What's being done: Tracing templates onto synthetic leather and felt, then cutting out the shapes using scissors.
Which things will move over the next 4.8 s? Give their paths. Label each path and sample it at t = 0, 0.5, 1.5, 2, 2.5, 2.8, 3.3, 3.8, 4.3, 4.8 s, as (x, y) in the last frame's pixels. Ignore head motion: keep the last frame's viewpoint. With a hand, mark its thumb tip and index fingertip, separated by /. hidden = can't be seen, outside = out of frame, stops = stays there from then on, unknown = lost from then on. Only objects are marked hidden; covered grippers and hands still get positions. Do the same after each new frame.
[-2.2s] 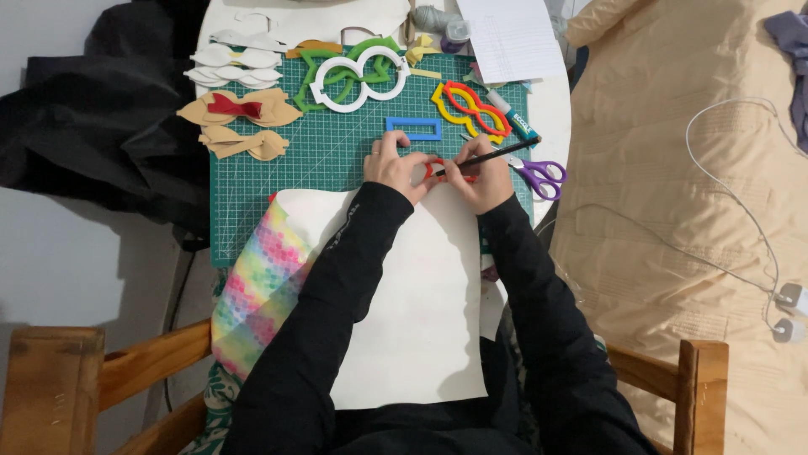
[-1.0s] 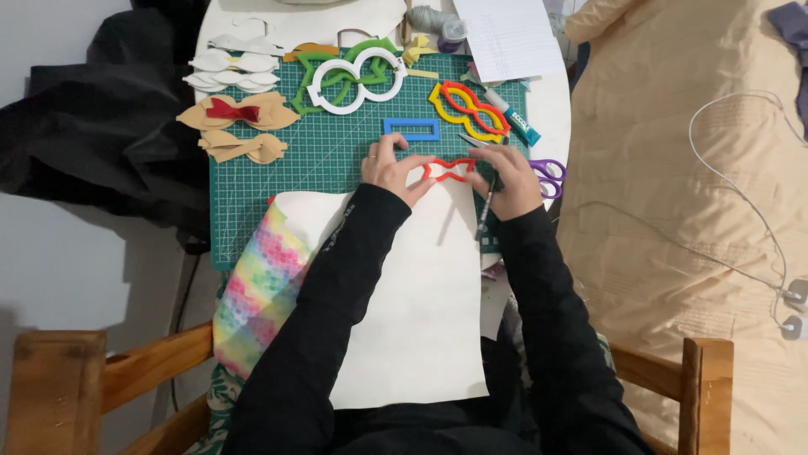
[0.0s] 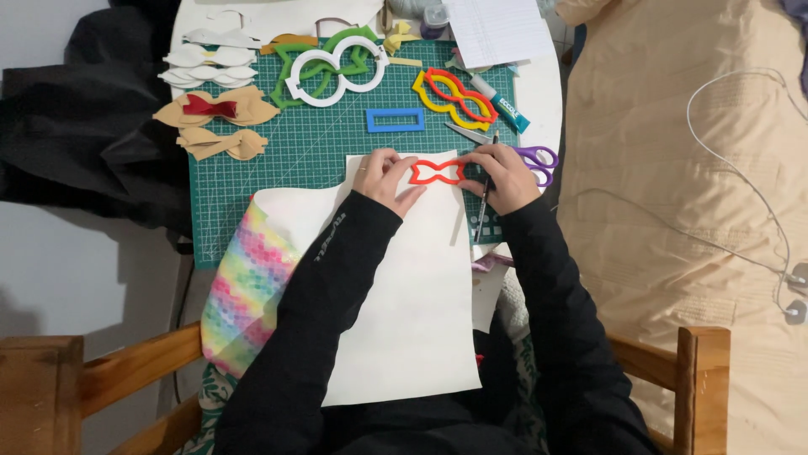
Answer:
black pencil: (486, 190) (487, 191) (486, 189) (485, 189) (485, 189) (484, 190) (485, 189) (501, 159) (487, 166) (481, 165)
right hand: (454, 182)/(460, 158) (455, 184)/(460, 160) (454, 186)/(458, 161) (453, 186)/(458, 161) (454, 186)/(457, 161) (452, 186)/(456, 161) (452, 186)/(456, 162) (469, 156)/(468, 153) (439, 167)/(460, 164) (433, 164)/(454, 162)

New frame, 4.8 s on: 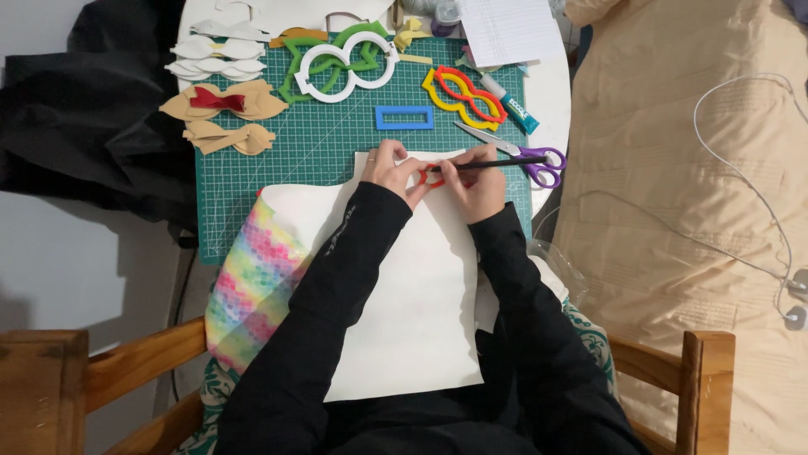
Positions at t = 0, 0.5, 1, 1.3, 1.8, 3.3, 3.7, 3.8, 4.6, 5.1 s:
black pencil: (490, 164) (497, 176) (503, 172) (512, 170) (513, 166) (513, 181) (508, 171) (506, 170) (490, 165) (480, 163)
right hand: (442, 163)/(462, 161) (451, 167)/(472, 169) (459, 167)/(478, 168) (465, 166)/(486, 166) (476, 162)/(490, 163) (474, 176)/(489, 180) (463, 172)/(479, 172) (460, 170)/(478, 170) (446, 176)/(460, 166) (438, 172)/(454, 164)

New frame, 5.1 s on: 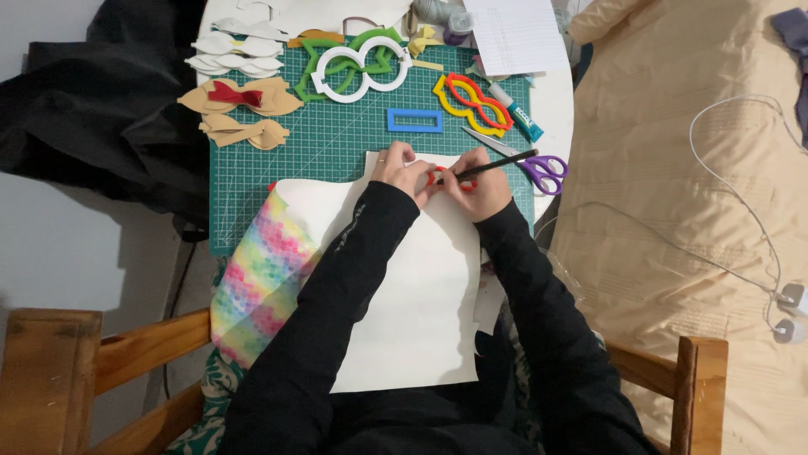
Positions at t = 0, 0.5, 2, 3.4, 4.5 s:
small red bow template: (447, 179) (446, 179) (538, 133) (428, 64) (456, 66)
black pencil: (487, 167) (496, 166) (568, 175) (446, 87) (480, 146)
white double-loop template: (361, 70) (361, 70) (361, 70) (361, 70) (397, 138)
left hand: (434, 189)/(432, 168) (432, 189)/(430, 172) (417, 200)/(415, 181) (408, 198)/(413, 180) (410, 220)/(408, 195)
right hand: (446, 174)/(462, 167) (456, 165)/(470, 165) (537, 152)/(561, 130) (429, 65)/(414, 46) (446, 153)/(450, 128)

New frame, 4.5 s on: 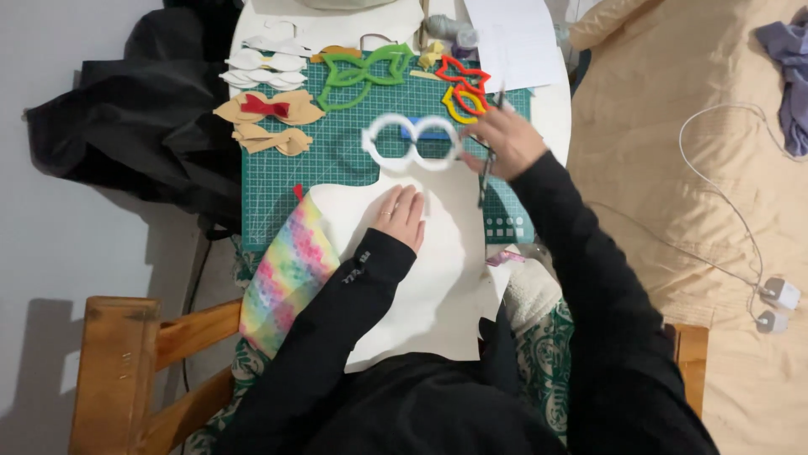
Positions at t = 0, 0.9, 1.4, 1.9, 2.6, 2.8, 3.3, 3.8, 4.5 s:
black pencil: (490, 149) (484, 184) (480, 185) (518, 201) (541, 247) (538, 250) (530, 240) (522, 225) (518, 207)
white double-loop template: (413, 143) (416, 176) (410, 178) (447, 175) (477, 210) (476, 210) (469, 205) (458, 195) (455, 189)
white-backed rainbow synthetic leather sheet: (398, 278) (398, 278) (398, 278) (389, 273) (383, 267) (381, 263) (383, 253) (383, 253) (394, 260)
left hand: (424, 220)/(422, 196) (439, 234)/(398, 174) (397, 256)/(372, 220) (386, 238)/(375, 208) (359, 194)/(344, 190) (361, 182)/(346, 181) (363, 171)/(351, 170) (399, 199)/(400, 172) (428, 216)/(416, 171)
right hand: (457, 156)/(462, 133) (456, 184)/(458, 169) (451, 184)/(450, 169) (489, 192)/(493, 176) (513, 229)/(520, 216) (514, 228)/(520, 215) (507, 220)/(512, 207) (499, 208)/(503, 192) (493, 196)/(496, 178)

